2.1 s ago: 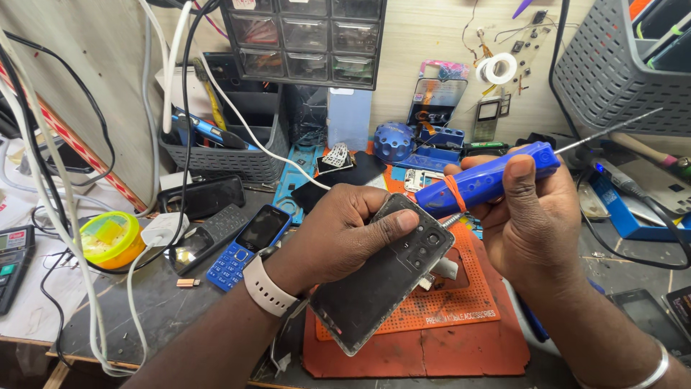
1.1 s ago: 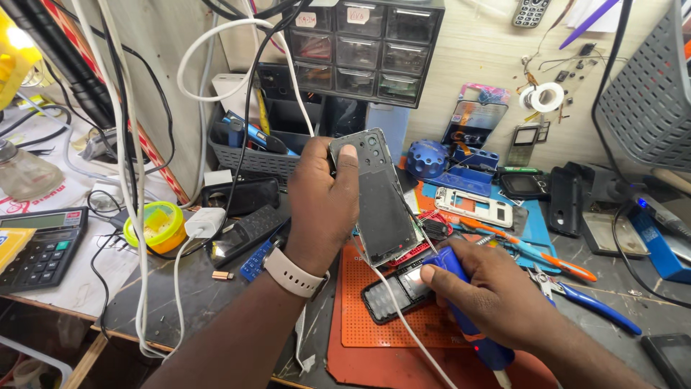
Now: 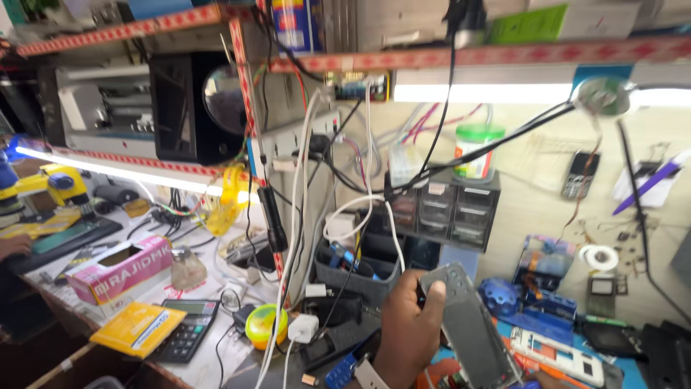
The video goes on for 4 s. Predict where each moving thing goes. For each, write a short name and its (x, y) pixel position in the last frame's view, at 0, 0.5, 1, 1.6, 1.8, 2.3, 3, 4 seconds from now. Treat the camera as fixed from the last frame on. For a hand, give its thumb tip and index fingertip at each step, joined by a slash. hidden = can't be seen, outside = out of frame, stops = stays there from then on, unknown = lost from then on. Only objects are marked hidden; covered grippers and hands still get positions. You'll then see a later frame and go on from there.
dark grey smartphone without back cover: (470, 330) (459, 323) (500, 367) (491, 357) (477, 361) (496, 388) (465, 320) (441, 304)
blue corded electric glue-remover tool: outside (547, 382) outside outside outside outside outside outside
left hand: (439, 283)/(437, 284) (433, 279)/(434, 278) (472, 320)/(459, 306) (176, 239)/(161, 235) (194, 225)/(177, 199) (357, 111)/(314, 41) (469, 312)/(478, 312) (428, 275)/(464, 293)
right hand: (503, 364)/(512, 363) (510, 373)/(528, 371) outside/(539, 376) outside/(537, 358) outside/(526, 364) outside/(541, 385) (509, 371)/(509, 374) outside

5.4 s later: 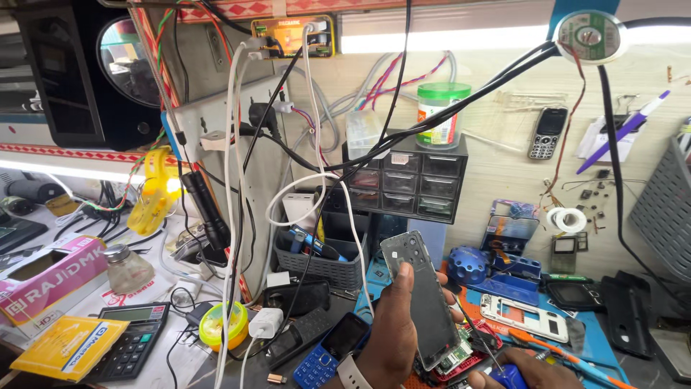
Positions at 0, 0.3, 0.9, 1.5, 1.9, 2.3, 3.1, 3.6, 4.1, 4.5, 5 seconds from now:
blue corded electric glue-remover tool: (510, 379) outside outside outside outside outside outside stops
right hand: (479, 374)/(497, 370) (474, 383)/(494, 386) (466, 379)/outside (469, 381)/outside (466, 381)/outside outside/(485, 371) (472, 385)/(476, 384) stops

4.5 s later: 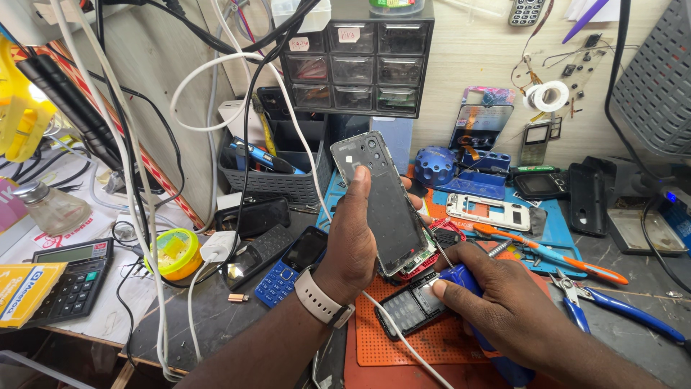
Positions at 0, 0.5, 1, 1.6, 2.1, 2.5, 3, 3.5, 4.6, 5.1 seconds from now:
dark grey smartphone without back cover: (379, 202) (379, 203) (385, 204) (377, 202) (382, 205) (384, 206) (389, 209) stops
left hand: (353, 169)/(405, 180) (353, 169)/(405, 180) (359, 171)/(405, 182) (355, 169)/(404, 184) (354, 171)/(406, 183) (357, 172)/(408, 183) (370, 174)/(414, 187) stops
right hand: (436, 285)/(444, 284) (435, 285)/(444, 285) (445, 284)/(451, 273) (447, 284)/(450, 274) (435, 287)/(444, 282) (439, 286)/(445, 279) (439, 283)/(441, 273) (446, 273)/(449, 268) (443, 280)/(448, 272) (444, 281)/(449, 274)

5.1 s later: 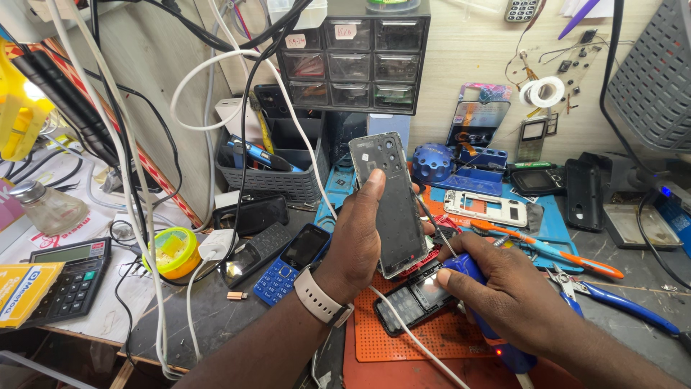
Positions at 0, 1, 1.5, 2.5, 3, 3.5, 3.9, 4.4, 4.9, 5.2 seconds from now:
blue corded electric glue-remover tool: (485, 309) (485, 309) (484, 309) (488, 307) (487, 307) (487, 306) (497, 297) (491, 307) stops
left hand: (370, 172)/(412, 181) (351, 171)/(411, 188) stops
right hand: (441, 276)/(447, 269) (444, 275)/(448, 267) (441, 276)/(447, 268) (444, 275)/(447, 268) (441, 274)/(446, 270) (442, 272)/(447, 268) (454, 261)/(453, 255) (443, 274)/(448, 270) stops

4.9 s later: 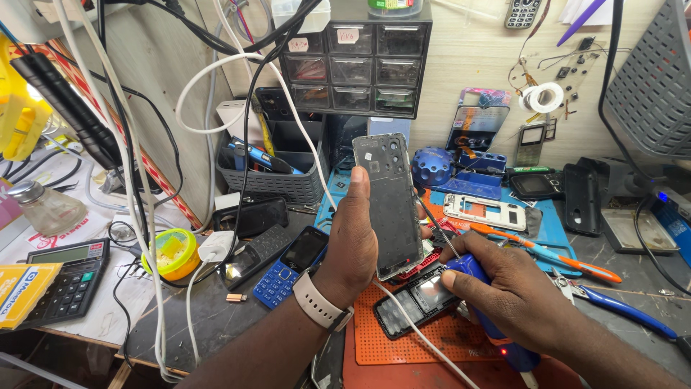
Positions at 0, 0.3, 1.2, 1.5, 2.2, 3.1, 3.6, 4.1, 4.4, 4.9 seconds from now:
blue corded electric glue-remover tool: (489, 309) (489, 309) (490, 309) (490, 309) (490, 306) (491, 307) (491, 307) (491, 305) (491, 304) (503, 288)
right hand: (443, 276)/(447, 271) (444, 275)/(448, 270) (446, 278)/(448, 274) (441, 276)/(447, 273) (446, 268)/(449, 264) (443, 275)/(448, 269) (441, 271)/(444, 266) (440, 271)/(444, 266) (440, 269)/(443, 265) (459, 252)/(459, 248)

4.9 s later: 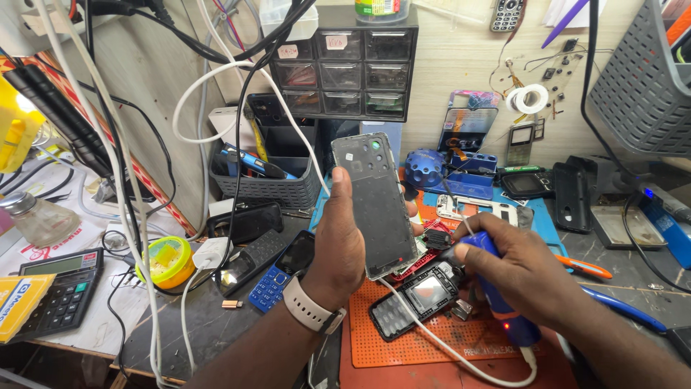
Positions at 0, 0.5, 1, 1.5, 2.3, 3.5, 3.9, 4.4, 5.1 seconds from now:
dark grey smartphone without back cover: (375, 205) (382, 210) (384, 211) (385, 212) (386, 213) (384, 212) (390, 216) (392, 216) (402, 221)
blue corded electric glue-remover tool: (497, 286) (484, 303) (484, 302) (490, 292) (484, 301) (494, 288) (486, 301) (491, 291) (491, 293)
left hand: (331, 172)/(395, 177) (341, 174)/(402, 190) (343, 176)/(404, 194) (344, 177)/(406, 194) (344, 177)/(406, 197) (342, 177)/(404, 193) (351, 179)/(408, 194) (354, 178)/(413, 198) (369, 185)/(423, 220)
right hand: (452, 252)/(453, 248) (436, 274)/(439, 269) (434, 270)/(436, 264) (445, 254)/(448, 253) (434, 271)/(435, 264) (454, 253)/(453, 245) (438, 269)/(439, 262) (449, 254)/(449, 245) (447, 256)/(446, 249)

